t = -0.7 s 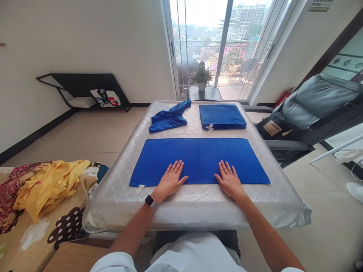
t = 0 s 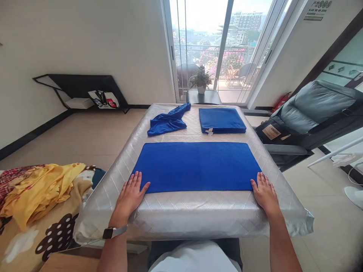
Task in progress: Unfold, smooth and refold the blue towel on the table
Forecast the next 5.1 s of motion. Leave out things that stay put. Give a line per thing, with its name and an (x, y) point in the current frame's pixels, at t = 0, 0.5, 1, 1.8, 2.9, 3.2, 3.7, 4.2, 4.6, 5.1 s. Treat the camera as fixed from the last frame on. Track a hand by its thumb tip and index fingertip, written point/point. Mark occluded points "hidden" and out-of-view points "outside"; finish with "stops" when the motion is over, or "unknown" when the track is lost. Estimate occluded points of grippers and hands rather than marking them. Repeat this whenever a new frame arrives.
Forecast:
left hand: (147, 185)/(138, 174) (192, 191)/(193, 175) (175, 186)/(171, 173) (145, 181)/(137, 172) (200, 164)/(197, 154) (187, 158)/(183, 150) (149, 157)/(143, 151) (201, 150)/(199, 144) (201, 150)/(199, 143) (169, 145)/(164, 141)
right hand: (252, 181)/(259, 174) (224, 185)/(223, 175) (210, 184)/(211, 172) (253, 179)/(261, 174) (200, 162)/(202, 153) (211, 156)/(216, 149) (242, 155)/(249, 150) (200, 151)/(199, 144) (199, 152)/(199, 145) (229, 147)/(233, 142)

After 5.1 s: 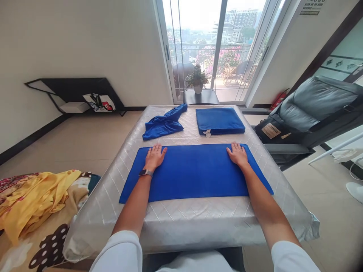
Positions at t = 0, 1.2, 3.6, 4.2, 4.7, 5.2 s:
blue towel with white tag: (195, 172) (195, 172) (184, 172) (170, 172) stops
left hand: (166, 148)/(161, 145) (163, 150)/(161, 145) (206, 189)/(206, 189) (130, 198)/(131, 201) (129, 198)/(129, 200) (131, 198)/(130, 198)
right hand: (228, 148)/(232, 143) (246, 147)/(246, 144) (220, 135)/(222, 135) (147, 144)/(144, 144) (145, 147)/(145, 148) (161, 152)/(158, 150)

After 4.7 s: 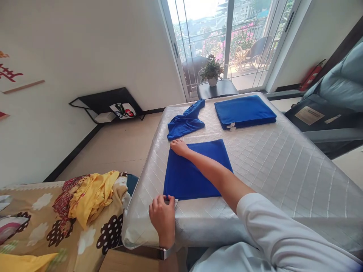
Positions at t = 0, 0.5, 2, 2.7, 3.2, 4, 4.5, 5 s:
blue towel with white tag: (197, 171) (200, 172) (268, 156) (225, 165) (223, 165) (227, 161) (227, 166) (240, 211)
left hand: (168, 196)/(167, 198) (169, 195)/(168, 195) (250, 207)/(247, 207) (204, 188)/(204, 186) (202, 189)/(202, 188) (202, 191)/(202, 186) (194, 194)/(194, 189) (170, 191)/(164, 180)
right hand: (172, 147)/(171, 148) (192, 151)/(188, 149) outside (220, 155)/(216, 155) (254, 168)/(248, 164) (282, 191)/(275, 189) (298, 189)/(286, 185) outside

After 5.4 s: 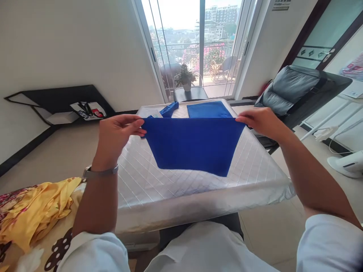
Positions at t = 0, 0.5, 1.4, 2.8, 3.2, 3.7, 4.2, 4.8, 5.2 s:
blue towel with white tag: (194, 145) (191, 145) (200, 176) (192, 153) stops
left hand: (146, 120)/(141, 119) (163, 164)/(161, 164) unknown
right hand: (236, 119)/(237, 121) (222, 156)/(221, 156) (252, 153)/(249, 150) (224, 168)/(220, 167) (214, 160)/(212, 157) (211, 163)/(213, 154) (213, 163)/(214, 154) (209, 154)/(211, 147) (208, 145)/(210, 139)

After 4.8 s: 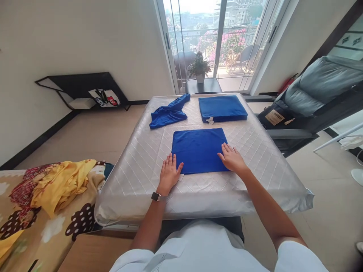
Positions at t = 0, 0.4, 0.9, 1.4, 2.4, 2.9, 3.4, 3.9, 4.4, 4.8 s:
left hand: (182, 164)/(175, 154) (181, 163)/(174, 154) (222, 146)/(219, 139) (183, 142)/(175, 137) (184, 141)/(178, 136) (209, 135)/(205, 130) (181, 135)/(176, 131) stops
right hand: (218, 153)/(221, 145) (217, 143)/(220, 136) (218, 144)/(220, 137) (218, 143)/(220, 136) (215, 134)/(217, 128) stops

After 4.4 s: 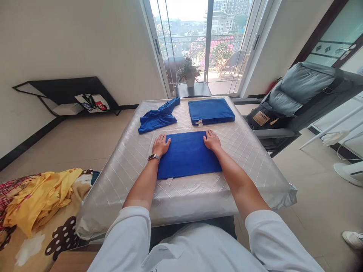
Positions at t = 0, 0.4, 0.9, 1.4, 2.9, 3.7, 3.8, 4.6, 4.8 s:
left hand: (170, 139)/(166, 135) (169, 139)/(165, 135) (170, 139)/(167, 135) (170, 139)/(166, 134) (170, 139)/(166, 134) (169, 140)/(166, 136) (169, 140)/(166, 136) (172, 139)/(166, 134) (201, 136)/(197, 132)

